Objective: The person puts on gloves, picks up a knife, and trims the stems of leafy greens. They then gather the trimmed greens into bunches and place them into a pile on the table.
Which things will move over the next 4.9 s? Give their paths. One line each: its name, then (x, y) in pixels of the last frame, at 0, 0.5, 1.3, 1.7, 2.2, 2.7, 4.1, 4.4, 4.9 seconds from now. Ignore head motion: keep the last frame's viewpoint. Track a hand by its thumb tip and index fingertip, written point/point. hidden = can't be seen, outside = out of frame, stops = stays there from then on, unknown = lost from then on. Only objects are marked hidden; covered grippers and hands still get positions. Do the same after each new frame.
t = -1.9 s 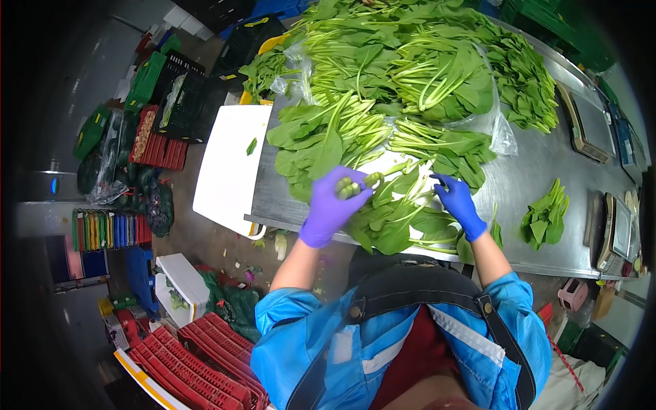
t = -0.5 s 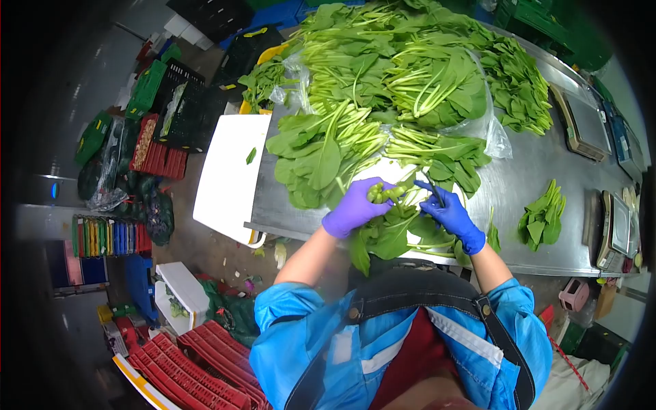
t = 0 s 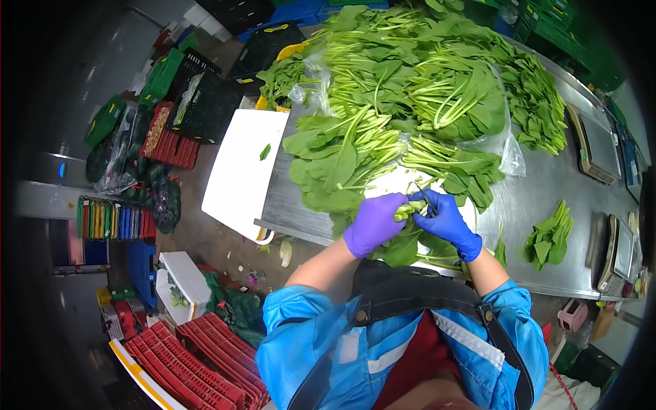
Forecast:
small knife with dark curved blade: (424, 199) (408, 141) (430, 151) (428, 183) (466, 202) (480, 180) (513, 197) (450, 189) (427, 199)
bunch of leafy greens: (404, 215) (318, 184) (379, 193) (406, 211) (396, 204) (473, 193) (556, 241) (556, 241) hidden
left hand: (404, 215)/(406, 204) (339, 192)/(337, 171) (392, 201)/(388, 184) (419, 218)/(413, 200) (407, 209)/(408, 191) (473, 153)/(476, 147) (399, 166)/(403, 159) (401, 171)/(402, 160) (403, 215)/(400, 201)
right hand: (416, 216)/(412, 201) (407, 149)/(407, 138) (412, 166)/(402, 149) (443, 201)/(432, 180) (458, 209)/(459, 197) (465, 203)/(472, 167) (507, 199)/(505, 188) (445, 194)/(442, 182) (435, 211)/(424, 189)

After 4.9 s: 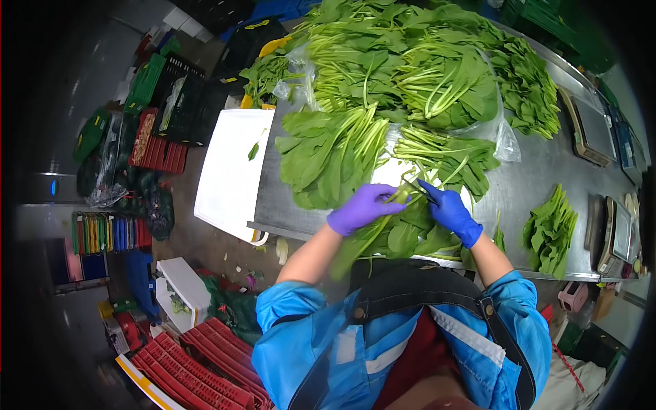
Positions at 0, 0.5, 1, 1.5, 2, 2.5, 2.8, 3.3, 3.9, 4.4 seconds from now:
small knife with dark curved blade: (422, 192) (418, 154) (467, 187) (468, 191) (428, 194) (429, 183) (410, 204) (426, 191) (413, 172) (433, 161)
bunch of leafy greens: (374, 225) (369, 207) (404, 187) (401, 203) (380, 216) (387, 222) (382, 225) (388, 225) (377, 206) (357, 142)
left hand: (399, 211)/(395, 196) (388, 207)/(390, 180) (422, 184)/(417, 164) (417, 189)/(417, 179) (399, 193)/(401, 189) (406, 195)/(410, 184) (407, 214)/(410, 207) (405, 217)/(405, 213) (396, 199)/(398, 197) (388, 135)/(381, 125)
right hand: (432, 203)/(419, 182) (429, 163)/(430, 155) (458, 191)/(458, 181) (449, 213)/(443, 209) (418, 208)/(410, 194) (411, 199)/(409, 202) (420, 210)/(407, 190) (409, 213)/(404, 203) (398, 194)/(405, 199) (425, 163)/(423, 160)

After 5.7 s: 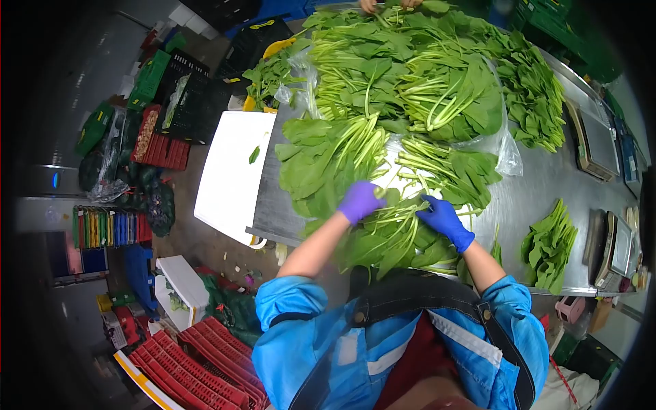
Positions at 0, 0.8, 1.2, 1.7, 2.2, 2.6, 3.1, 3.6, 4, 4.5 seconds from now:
small knife with dark curved blade: (424, 205) (418, 180) (430, 191) (413, 205) (422, 216) (424, 236) (420, 229) (405, 190) (423, 204) (422, 200)
bunch of leafy greens: (364, 210) (363, 194) (387, 198) (387, 220) (396, 231) (395, 236) (393, 241) (357, 207) (394, 222) (395, 229)
left hand: (386, 199)/(379, 193) (384, 177)/(383, 167) (393, 193)/(395, 178) (402, 218)/(398, 200) (403, 236)/(402, 222) (401, 244)/(398, 229) (404, 245)/(402, 232) (372, 212)/(369, 203) (405, 233)/(405, 221) (396, 234)/(396, 222)
right hand: (417, 211)/(419, 202) (413, 186)/(410, 176) (426, 198)/(424, 179) (430, 215)/(426, 177) (416, 231)/(411, 209) (414, 238)/(427, 238) (416, 246)/(421, 249) (415, 202)/(414, 192) (425, 209)/(418, 190) (411, 217)/(407, 209)

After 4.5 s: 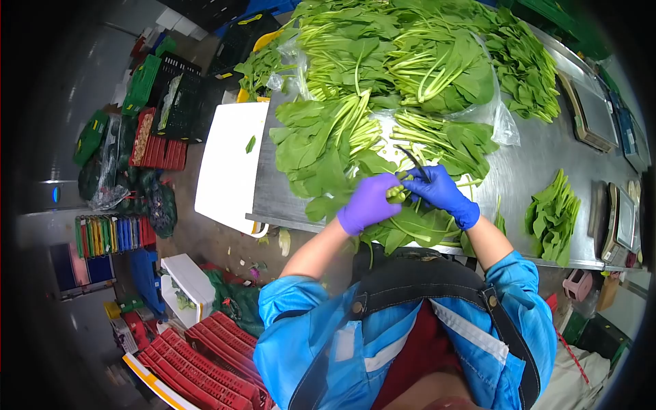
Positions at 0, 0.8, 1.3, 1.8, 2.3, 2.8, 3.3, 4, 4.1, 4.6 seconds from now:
small knife with dark curved blade: (417, 166) (435, 185) (435, 184) (423, 178) (441, 179) (468, 152) (503, 159) (533, 166) (492, 152) (393, 159)
bunch of leafy greens: (392, 197) (392, 199) (408, 200) (404, 196) (378, 189) (465, 181) (561, 220) (559, 212) (559, 212) hidden
left hand: (394, 202)/(393, 190) (395, 202)/(399, 184) (411, 202)/(417, 185) (414, 208)/(416, 195) (389, 189)/(388, 170) (443, 127)/(451, 113) (493, 181)/(494, 175) (358, 130)/(353, 117) (356, 117)/(348, 102) (371, 163)/(378, 153)
right hand: (407, 183)/(402, 177) (429, 192)/(433, 185) (429, 187)/(428, 180) (434, 185)/(425, 159) (427, 181)/(426, 174) (456, 174)/(460, 137) (558, 209)/(559, 202) (527, 164)/(530, 150) (484, 154)/(485, 140) (396, 166)/(386, 142)

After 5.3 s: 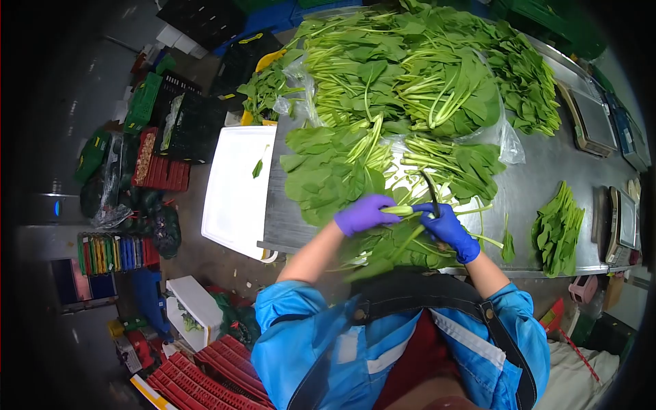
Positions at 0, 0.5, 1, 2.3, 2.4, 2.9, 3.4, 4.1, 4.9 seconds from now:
small knife with dark curved blade: (433, 195) (446, 194) (430, 211) (456, 189) (458, 187) (451, 195) (431, 204) (455, 198) (434, 189)
bunch of leafy greens: (387, 217) (373, 142) (386, 218) (352, 158) (346, 166) (359, 165) (404, 216) (381, 190) (395, 206)
left hand: (397, 217)/(396, 207) (386, 139)/(381, 127) (399, 224)/(404, 212) (359, 153)/(356, 142) (355, 161)/(353, 149) (369, 161)/(367, 152) (423, 221)/(420, 208) (398, 196)/(393, 187) (410, 217)/(408, 205)
right hand: (420, 220)/(414, 208) (434, 205)/(433, 193) (432, 218)/(424, 209) (444, 200)/(436, 199) (445, 198)/(438, 198) (440, 205)/(433, 204) (439, 212)/(430, 196) (437, 212)/(436, 209) (418, 208)/(421, 203)

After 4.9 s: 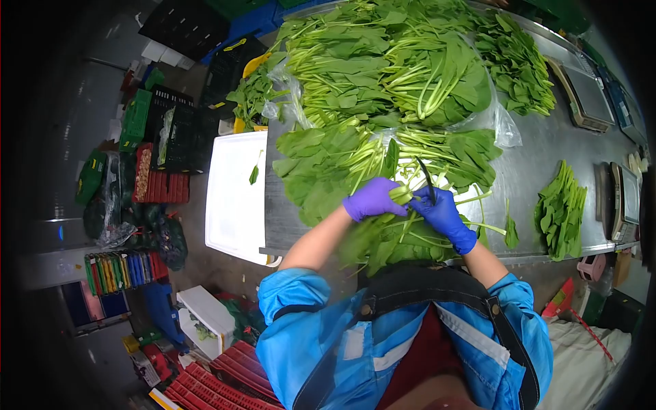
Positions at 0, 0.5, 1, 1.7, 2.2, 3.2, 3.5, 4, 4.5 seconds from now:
small knife with dark curved blade: (428, 182) (441, 191) (436, 204) (450, 198) (440, 192) (445, 198) (428, 210) (424, 199) (419, 225)
bunch of leafy greens: (390, 203) (362, 178) (390, 220) (345, 175) (375, 193) (370, 220) (388, 221) (393, 223) (382, 231)
left hand: (405, 214)/(402, 201) (370, 174)/(370, 162) (405, 224)/(405, 207) (358, 160)/(355, 151) (382, 191)/(380, 182) (377, 225)/(375, 212) (395, 234)/(398, 218) (409, 233)/(405, 221) (389, 239)/(384, 229)
right hand: (413, 203)/(417, 197) (434, 198)/(435, 182) (435, 207)/(429, 192) (442, 208)/(443, 200) (434, 200)/(433, 189) (430, 209)/(437, 210) (420, 219)/(429, 217) (408, 215)/(419, 219) (415, 236)/(424, 229)

